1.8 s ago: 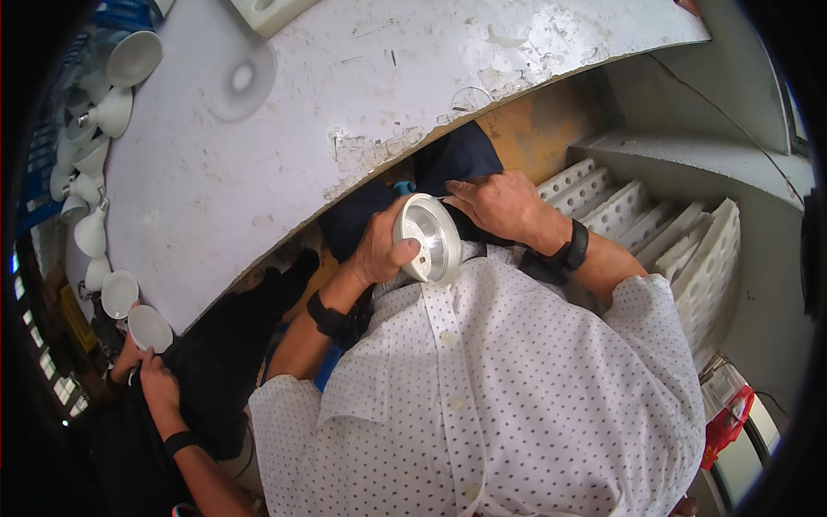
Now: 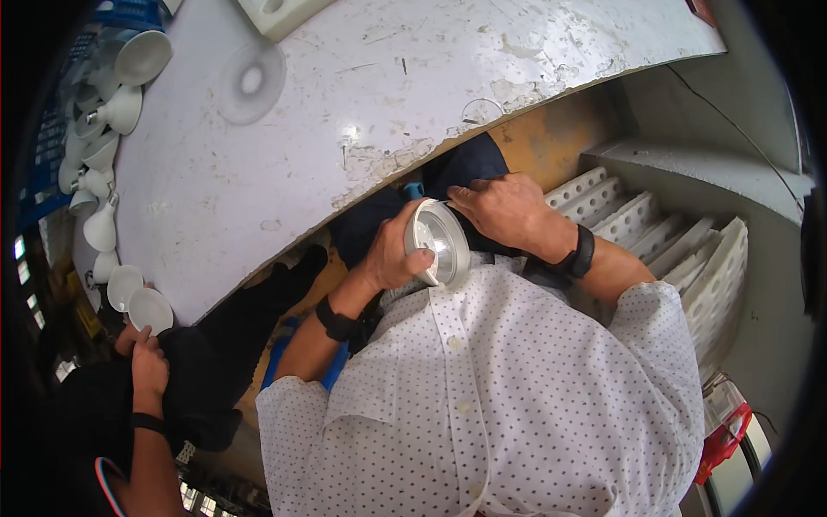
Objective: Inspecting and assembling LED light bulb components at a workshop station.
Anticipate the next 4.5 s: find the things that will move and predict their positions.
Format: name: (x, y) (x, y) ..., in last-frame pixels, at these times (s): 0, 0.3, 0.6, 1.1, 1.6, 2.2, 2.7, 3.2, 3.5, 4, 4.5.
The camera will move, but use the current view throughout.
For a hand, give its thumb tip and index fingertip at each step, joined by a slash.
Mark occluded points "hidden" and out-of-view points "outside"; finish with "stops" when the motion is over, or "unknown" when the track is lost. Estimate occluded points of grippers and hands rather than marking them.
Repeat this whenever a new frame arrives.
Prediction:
thin metal pry tool: (447, 202) (442, 201) (459, 210) (446, 199) (462, 201) (460, 202) (469, 214) (447, 197) (444, 195) (453, 197) (444, 192)
left hand: (433, 254)/(433, 203) (415, 240)/(438, 211) (417, 237)/(428, 205) (430, 251)/(434, 206) (408, 224)/(432, 202) (393, 200)/(429, 198) (424, 232)/(440, 207) (415, 220)/(443, 212) (413, 211)/(446, 221) (412, 198)/(449, 210) (414, 191)/(449, 210)
right hand: (463, 208)/(463, 198) (452, 209)/(449, 193) (474, 214)/(478, 209) (457, 207)/(453, 190) (477, 206)/(475, 192) (475, 205)/(470, 196) (486, 217)/(491, 213) (458, 203)/(452, 184) (457, 202)/(449, 184) (467, 202)/(462, 188) (454, 195)/(444, 178)

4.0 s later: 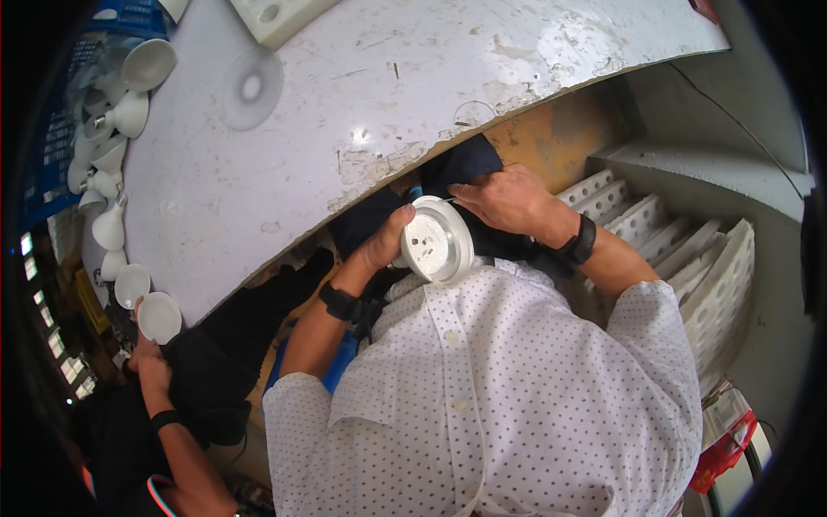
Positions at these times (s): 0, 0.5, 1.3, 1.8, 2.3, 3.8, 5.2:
white LED bulb housing: (435, 239) (435, 238) (428, 241) (368, 218) (350, 149) outside (191, 86)
thin metal pry tool: (451, 199) (442, 194) (444, 190) (509, 136) (390, 63) outside (396, 20)
left hand: (408, 200)/(447, 212) (411, 194)/(448, 212) (392, 197)/(434, 208) (373, 244)/(360, 156) (374, 215)/(305, 70) (174, 4)/outside (320, 299)/(313, 290)
right hand: (465, 204)/(461, 190) (451, 197)/(441, 180) (443, 198)/(447, 187) (516, 152)/(505, 151) (385, 115)/(386, 112) outside (328, 137)/(319, 137)

